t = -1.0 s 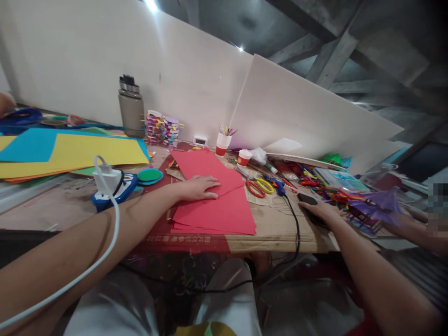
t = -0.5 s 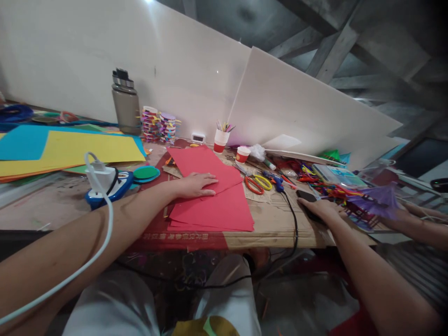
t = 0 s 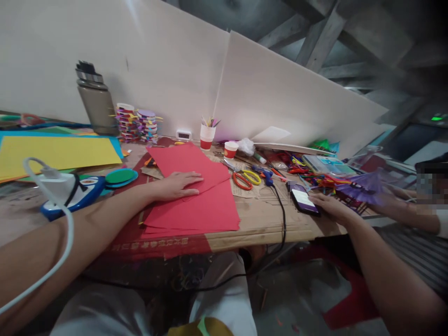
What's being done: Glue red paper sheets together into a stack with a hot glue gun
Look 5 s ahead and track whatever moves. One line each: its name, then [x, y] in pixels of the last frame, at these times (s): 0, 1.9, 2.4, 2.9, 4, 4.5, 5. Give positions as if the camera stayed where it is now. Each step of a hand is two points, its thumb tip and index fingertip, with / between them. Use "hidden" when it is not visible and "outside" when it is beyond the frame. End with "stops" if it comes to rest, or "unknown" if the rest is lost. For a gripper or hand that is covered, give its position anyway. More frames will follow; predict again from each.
left hand: [200, 192]/[204, 180] [200, 191]/[204, 179] [200, 191]/[204, 179] [200, 194]/[204, 181] [204, 201]/[212, 188] [202, 189]/[206, 192] [204, 197]/[206, 181]

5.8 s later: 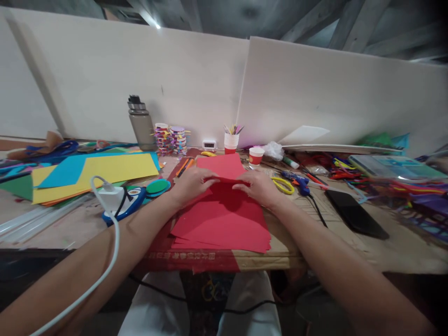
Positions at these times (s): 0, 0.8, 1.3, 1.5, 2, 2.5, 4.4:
red paper sheets: [221, 172] [232, 156] [227, 139] [226, 161] [228, 190] [222, 193] [225, 182]
left hand: [218, 180]/[220, 181] [204, 160]/[202, 158] [197, 147]/[197, 142] [206, 155]/[207, 149] [214, 181]/[208, 180] [206, 178]/[197, 180] [217, 196]/[219, 188]
right hand: [235, 185]/[235, 185] [257, 165]/[256, 160] [248, 174]/[244, 168] [251, 169]/[249, 165] [248, 183]/[252, 172] [237, 225]/[227, 200] [243, 180]/[238, 180]

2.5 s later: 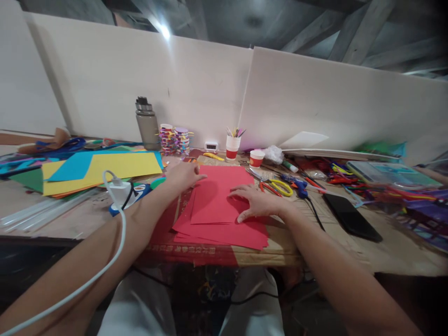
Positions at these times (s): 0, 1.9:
red paper sheets: [223, 193] [226, 182]
left hand: [208, 178]/[199, 180] [218, 196]/[220, 188]
right hand: [237, 224]/[227, 199] [243, 180]/[239, 181]

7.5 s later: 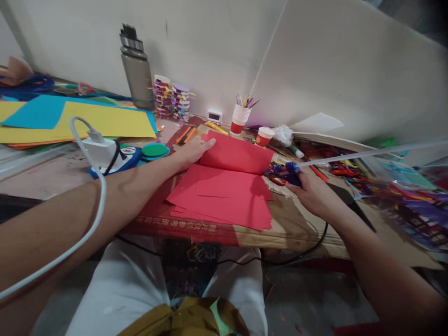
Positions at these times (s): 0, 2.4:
blue hot glue gun: [287, 172] [237, 161]
right hand: [286, 182]/[286, 176] [239, 174]/[238, 164]

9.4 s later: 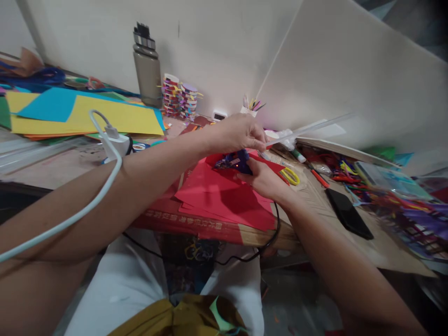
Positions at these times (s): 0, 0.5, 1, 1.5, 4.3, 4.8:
red paper sheets: [237, 160] [237, 160] [243, 152] [242, 153] [238, 163] [238, 167]
blue hot glue gun: [237, 161] [235, 160] [231, 158] [232, 159] [303, 167] [308, 174]
left hand: [267, 150]/[263, 154] [261, 139]/[260, 144] [215, 149]/[205, 154] [216, 149]/[203, 152] [216, 174]/[219, 171] [222, 157]/[214, 174]
right hand: [238, 175]/[235, 168] [237, 174]/[233, 166] [233, 171]/[231, 164] [235, 172]/[234, 166] [300, 170]/[303, 173] [253, 163]/[249, 153]

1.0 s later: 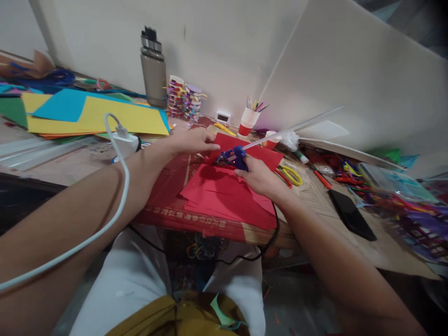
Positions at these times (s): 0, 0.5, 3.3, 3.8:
red paper sheets: [246, 152] [246, 153] [241, 163] [241, 167]
blue hot glue gun: [234, 158] [236, 159] [306, 168] [310, 175]
left hand: [219, 149]/[209, 154] [219, 149]/[207, 152] [220, 173]/[222, 171] [226, 157]/[218, 174]
right hand: [236, 171]/[234, 164] [239, 172]/[237, 166] [303, 171]/[306, 174] [256, 164]/[252, 154]

